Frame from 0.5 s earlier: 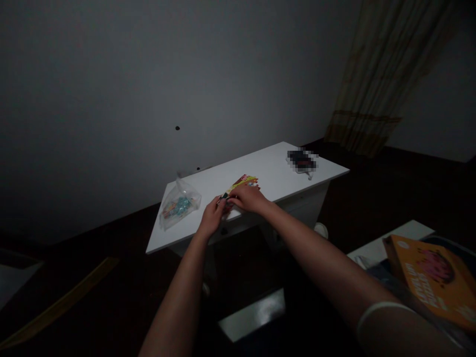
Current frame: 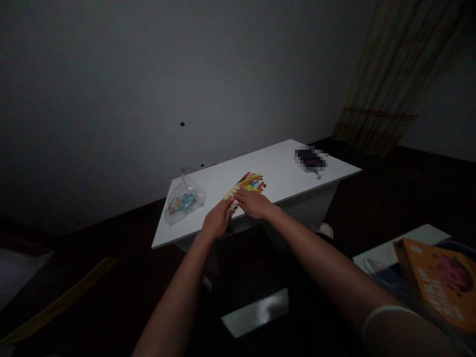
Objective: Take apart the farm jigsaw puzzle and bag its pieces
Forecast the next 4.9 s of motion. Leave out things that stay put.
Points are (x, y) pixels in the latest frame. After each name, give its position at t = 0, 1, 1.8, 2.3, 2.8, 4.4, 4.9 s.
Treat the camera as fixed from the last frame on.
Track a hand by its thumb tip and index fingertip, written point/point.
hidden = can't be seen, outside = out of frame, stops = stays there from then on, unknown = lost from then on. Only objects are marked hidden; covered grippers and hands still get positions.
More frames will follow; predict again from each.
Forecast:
clear plastic bag of puzzle pieces: (184, 201) (184, 201) (184, 201) (184, 201) (184, 201) (191, 199) (196, 195)
small teal-backed clump of puzzle pieces: hidden hidden (247, 192) (249, 190) (252, 188) (204, 181) hidden
left hand: (232, 212)/(236, 200) (224, 211)/(228, 201) (231, 209)/(235, 201) (238, 215)/(242, 203) (229, 205)/(231, 197) (184, 184)/(189, 180) (184, 183)/(189, 179)
right hand: (239, 204)/(232, 198) (242, 202)/(233, 200) (247, 192)/(246, 196) (249, 190)/(248, 194) (249, 188)/(251, 191) (202, 181)/(204, 175) (221, 195)/(214, 192)

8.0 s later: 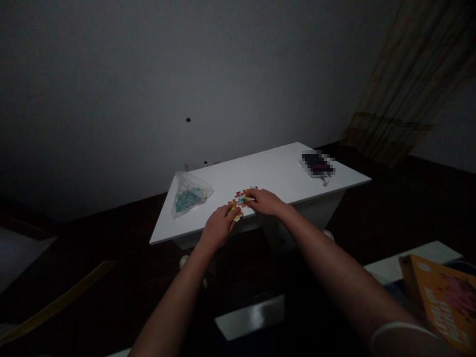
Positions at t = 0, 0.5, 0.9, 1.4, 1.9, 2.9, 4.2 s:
colorful farm jigsaw puzzle: (242, 202) (242, 202) (242, 202) (246, 208) (249, 201) (252, 213) (229, 198)
left hand: (237, 219)/(241, 209) (232, 219)/(238, 209) (230, 213)/(235, 203) (234, 221)/(239, 209) (230, 204)/(234, 197) (242, 220)/(252, 213) (220, 197)/(222, 202)
right hand: (248, 202)/(243, 198) (248, 205)/(242, 198) (250, 206)/(242, 201) (257, 214)/(247, 209) (262, 189)/(257, 188) (264, 214)/(252, 209) (226, 192)/(231, 194)

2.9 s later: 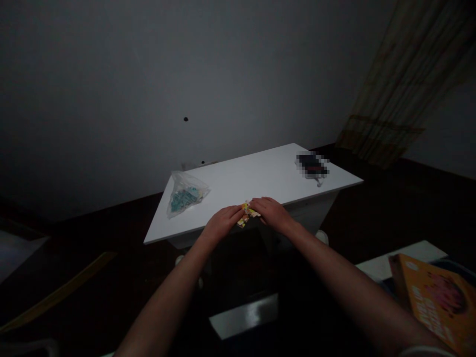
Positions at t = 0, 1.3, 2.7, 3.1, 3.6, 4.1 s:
clear plastic bag of puzzle pieces: (186, 194) (186, 194) (192, 190) (199, 185) (209, 193) (242, 188)
colorful farm jigsaw puzzle: (247, 213) (220, 197) (221, 198) (214, 159) (206, 189) hidden
left hand: (237, 220)/(247, 213) (215, 197)/(218, 202) (183, 191)/(188, 193) (196, 175)/(201, 176) (192, 180)/(197, 180) (230, 175)/(235, 174)
right hand: (259, 214)/(247, 209) (221, 192)/(226, 194) (219, 197)/(223, 195) (216, 161)/(220, 157) (206, 183)/(213, 185) (249, 181)/(255, 182)

